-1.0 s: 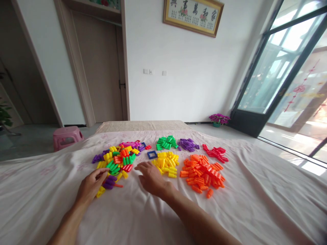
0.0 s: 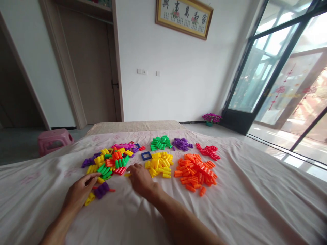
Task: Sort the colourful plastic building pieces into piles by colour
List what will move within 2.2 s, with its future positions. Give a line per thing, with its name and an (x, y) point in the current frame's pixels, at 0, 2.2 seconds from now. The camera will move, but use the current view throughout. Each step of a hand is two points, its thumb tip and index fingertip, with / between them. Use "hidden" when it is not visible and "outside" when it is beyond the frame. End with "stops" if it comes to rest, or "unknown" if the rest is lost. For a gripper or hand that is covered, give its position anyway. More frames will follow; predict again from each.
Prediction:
right hand: (132, 176)/(127, 172) (145, 163)/(140, 161)

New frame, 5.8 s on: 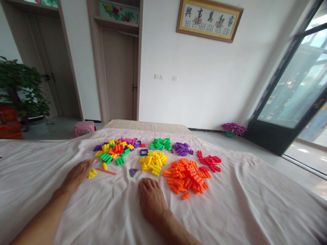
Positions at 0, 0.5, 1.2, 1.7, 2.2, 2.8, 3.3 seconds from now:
green ridged block: (120, 161) (120, 161) (120, 161) (122, 160) (161, 139) hidden hidden
right hand: (142, 193)/(138, 188) (142, 193)/(138, 187) (127, 172)/(125, 171) (121, 161)/(123, 158) (159, 140)/(161, 136) (123, 152)/(125, 146) (118, 157)/(119, 151)

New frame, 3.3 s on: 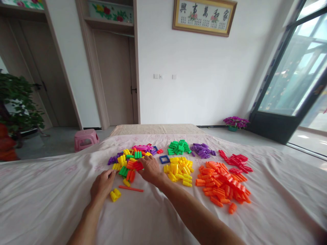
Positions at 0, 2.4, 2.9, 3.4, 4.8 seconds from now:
red plastic block: (138, 166) (140, 173) (140, 173) (140, 173) (211, 155)
right hand: (139, 170)/(139, 163) (236, 172)/(232, 169) (234, 169)/(228, 166) unknown

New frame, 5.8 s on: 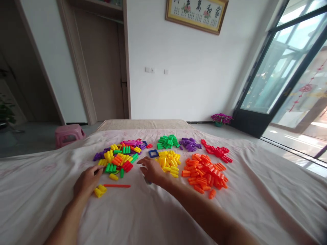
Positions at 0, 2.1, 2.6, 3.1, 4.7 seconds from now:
red ridged block: (127, 167) (210, 146) hidden hidden hidden
green multi-tube block: (111, 168) hidden hidden hidden (124, 167)
right hand: (142, 169)/(136, 164) (210, 149)/(210, 142) (156, 163)/(153, 157) (142, 164)/(139, 162) (126, 171)/(125, 166)

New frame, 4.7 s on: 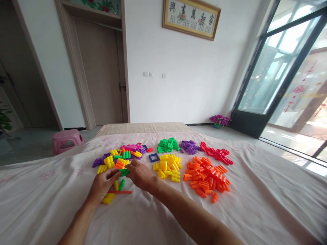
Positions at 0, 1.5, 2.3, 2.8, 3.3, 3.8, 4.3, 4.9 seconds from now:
green multi-tube block: (124, 173) (116, 176) stops
yellow tube piece: (137, 154) (137, 154) (137, 154) (128, 164) (148, 159) hidden hidden hidden
right hand: (126, 176)/(126, 171) (143, 163)/(142, 164) (138, 157)/(137, 151) (129, 166)/(126, 163) (149, 161)/(145, 159) (140, 174)/(134, 172) (131, 184)/(125, 179) (162, 144)/(159, 141)

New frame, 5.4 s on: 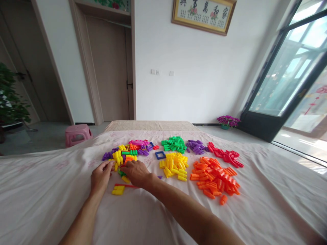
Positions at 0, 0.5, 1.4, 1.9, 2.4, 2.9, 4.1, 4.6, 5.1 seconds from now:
green multi-tube block: (122, 172) (154, 154) hidden hidden hidden hidden hidden hidden hidden
small orange tube piece: (138, 168) (138, 168) (138, 168) (138, 168) (138, 168) (138, 168) (141, 167) (192, 152) hidden
orange ridged block: (127, 163) (127, 163) (127, 163) (127, 163) (123, 168) (163, 163) hidden hidden hidden
right hand: (127, 175)/(122, 171) (156, 157)/(153, 152) (131, 168)/(127, 166) (135, 163)/(131, 162) (122, 171)/(124, 167) (165, 159)/(161, 157) (144, 172)/(143, 176) (199, 153)/(197, 156) (174, 155)/(170, 155)

